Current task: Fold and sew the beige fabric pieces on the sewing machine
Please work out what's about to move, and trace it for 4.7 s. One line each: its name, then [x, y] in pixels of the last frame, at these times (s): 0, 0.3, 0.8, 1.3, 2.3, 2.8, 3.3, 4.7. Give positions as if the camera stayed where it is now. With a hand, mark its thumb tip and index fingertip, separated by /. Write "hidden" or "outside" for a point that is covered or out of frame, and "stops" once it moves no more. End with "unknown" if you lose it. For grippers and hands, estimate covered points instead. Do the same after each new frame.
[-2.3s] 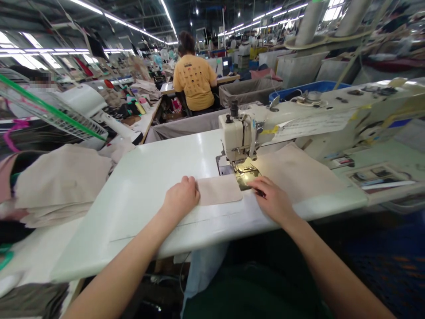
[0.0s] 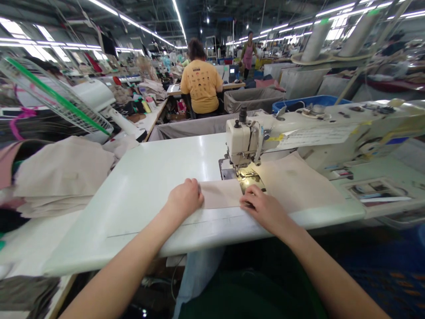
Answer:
folded beige fabric piece: [217, 194] [209, 195] [213, 187] [212, 187] [213, 180] [213, 167] [212, 168] [237, 202]
left hand: [197, 191]/[194, 189] [235, 197]/[238, 189] [239, 191]/[241, 182] [239, 191]/[241, 181] [239, 196]/[238, 197] [236, 181]/[236, 182] [236, 182]/[239, 178] [238, 201]/[238, 202]
right hand: [244, 205]/[240, 202] [246, 207]/[239, 207] [247, 200]/[240, 196] [247, 200]/[240, 196] [246, 196]/[239, 192] [242, 188]/[237, 186] [244, 190]/[237, 185] [247, 198]/[241, 195]

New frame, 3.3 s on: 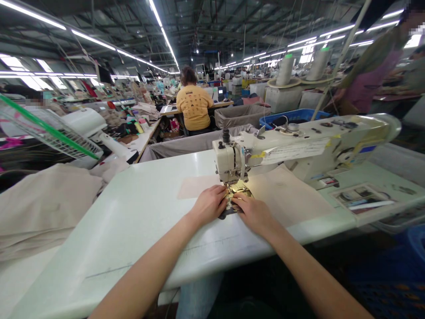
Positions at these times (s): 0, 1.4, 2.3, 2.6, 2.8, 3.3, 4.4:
folded beige fabric piece: [203, 187] [230, 221] [227, 205] [228, 205] [221, 207] [211, 204] hidden
small dark thread snips: hidden hidden hidden hidden hidden [252, 209] [290, 222]
left hand: [228, 199]/[231, 194] [231, 220]/[232, 221] [228, 206]/[232, 201] [230, 209]/[231, 197] [225, 214]/[227, 202] [218, 227]/[218, 222] [259, 230]/[270, 222]
right hand: [237, 207]/[230, 203] [240, 216]/[234, 213] [248, 204]/[245, 204] [248, 205]/[245, 204] [248, 205]/[244, 204] [250, 206]/[244, 205] [277, 219]/[281, 230]

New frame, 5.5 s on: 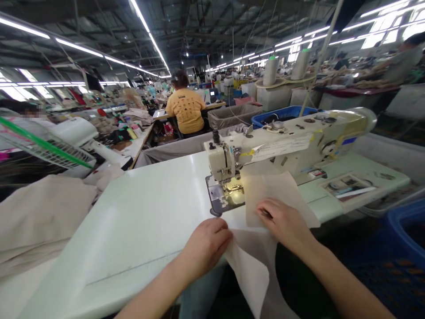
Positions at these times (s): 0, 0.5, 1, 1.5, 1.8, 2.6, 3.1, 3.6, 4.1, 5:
beige fabric piece: [252, 264] [229, 251] [215, 232] [216, 227] [211, 216] [213, 224] [216, 226] [216, 227] [213, 225] [211, 224]
small dark thread snips: [266, 214] [273, 200] [246, 247] [261, 234] [252, 213] [245, 219] [249, 220] [251, 220] [249, 215] [248, 214]
left hand: [231, 236]/[234, 239] [199, 232]/[207, 231] [184, 227]/[195, 224] [192, 234]/[194, 236] [187, 220]/[189, 223] [185, 231]/[192, 225] [187, 233]/[193, 228] [185, 232]/[192, 228] [186, 229]/[192, 227] [186, 226]/[191, 228]
right hand: [256, 212]/[256, 217] [262, 201]/[260, 202] [245, 252]/[231, 238] [249, 234]/[247, 236] [236, 210]/[246, 212] [234, 220]/[236, 223] [234, 220]/[238, 221] [236, 221]/[239, 220] [236, 214]/[237, 214] [237, 214]/[236, 219]

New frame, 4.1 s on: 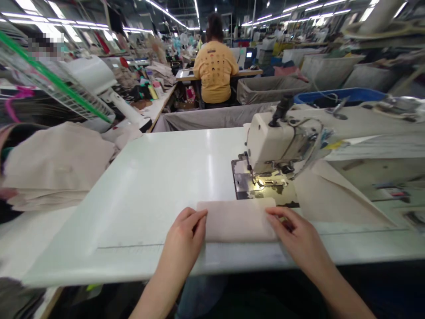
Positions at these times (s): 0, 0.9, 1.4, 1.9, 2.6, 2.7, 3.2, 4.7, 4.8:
beige fabric piece: [236, 221] [235, 220] [235, 220] [234, 213] [244, 185] [245, 185] [245, 185] [241, 172] [240, 168]
small dark thread snips: [286, 223] [285, 221] [285, 220] [278, 222] [260, 222] [261, 220] [262, 219] [262, 210] [261, 206]
left hand: [205, 217]/[211, 215] [206, 215]/[210, 216] [205, 215]/[209, 216] [205, 205]/[209, 204] [245, 173]/[246, 166] [246, 172]/[247, 166] [246, 171]/[247, 166] [254, 207]/[256, 208] [254, 204]/[254, 206]
right hand: [270, 217]/[267, 215] [271, 218]/[266, 221] [271, 216]/[265, 216] [272, 215]/[265, 215] [258, 218]/[255, 212] [259, 216]/[254, 210] [260, 214]/[256, 210] [260, 207]/[256, 201] [260, 204]/[255, 199]

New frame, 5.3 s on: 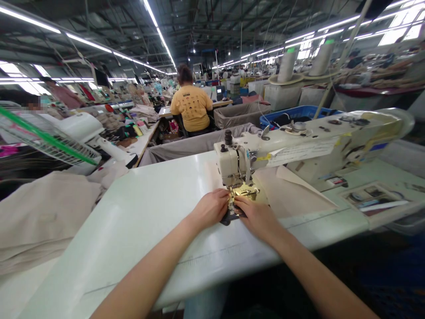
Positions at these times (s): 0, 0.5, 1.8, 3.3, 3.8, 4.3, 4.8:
beige fabric piece: [216, 176] [215, 178] [203, 199] [197, 209] [219, 223] [217, 219] [207, 214]
small dark thread snips: [240, 212] [242, 214] [240, 207] [249, 217] [257, 216] [252, 234] [249, 227]
left hand: [228, 203]/[231, 205] [228, 205]/[231, 198] [232, 206]/[234, 207] [226, 215]/[229, 206] [200, 206]/[198, 207] [197, 211]/[196, 211] [236, 215]/[236, 206]
right hand: [238, 210]/[232, 204] [240, 213]/[234, 206] [240, 207]/[236, 204] [246, 215]/[242, 209] [258, 216]/[247, 209] [260, 234]/[243, 231] [255, 225]/[238, 220]

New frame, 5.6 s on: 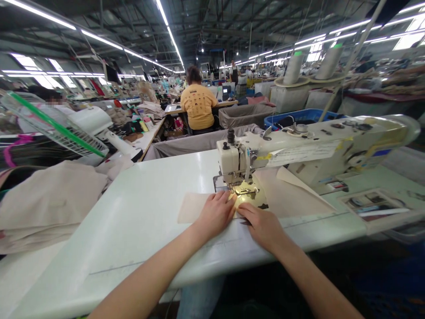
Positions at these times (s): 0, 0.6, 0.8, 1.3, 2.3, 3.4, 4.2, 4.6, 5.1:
beige fabric piece: [207, 208] [209, 205] [208, 202] [206, 187] [219, 233] [229, 209] [228, 207] [218, 208] [209, 168]
small dark thread snips: [246, 222] [248, 227] [246, 223] [240, 207] [245, 217] [242, 207] [250, 210] [252, 211] [262, 212]
left hand: [234, 208]/[236, 200] [235, 224]/[239, 220] [235, 219]/[237, 219] [231, 200]/[231, 203] [230, 214]/[228, 213] [229, 203]/[229, 202] [228, 208]/[231, 197] [219, 223]/[223, 213] [214, 196]/[214, 187]
right hand: [251, 219]/[236, 214] [255, 226]/[237, 215] [252, 221]/[236, 212] [243, 206]/[233, 203] [246, 217]/[235, 210] [243, 208]/[239, 205] [251, 210]/[245, 208] [252, 212]/[247, 207] [261, 210]/[255, 208]

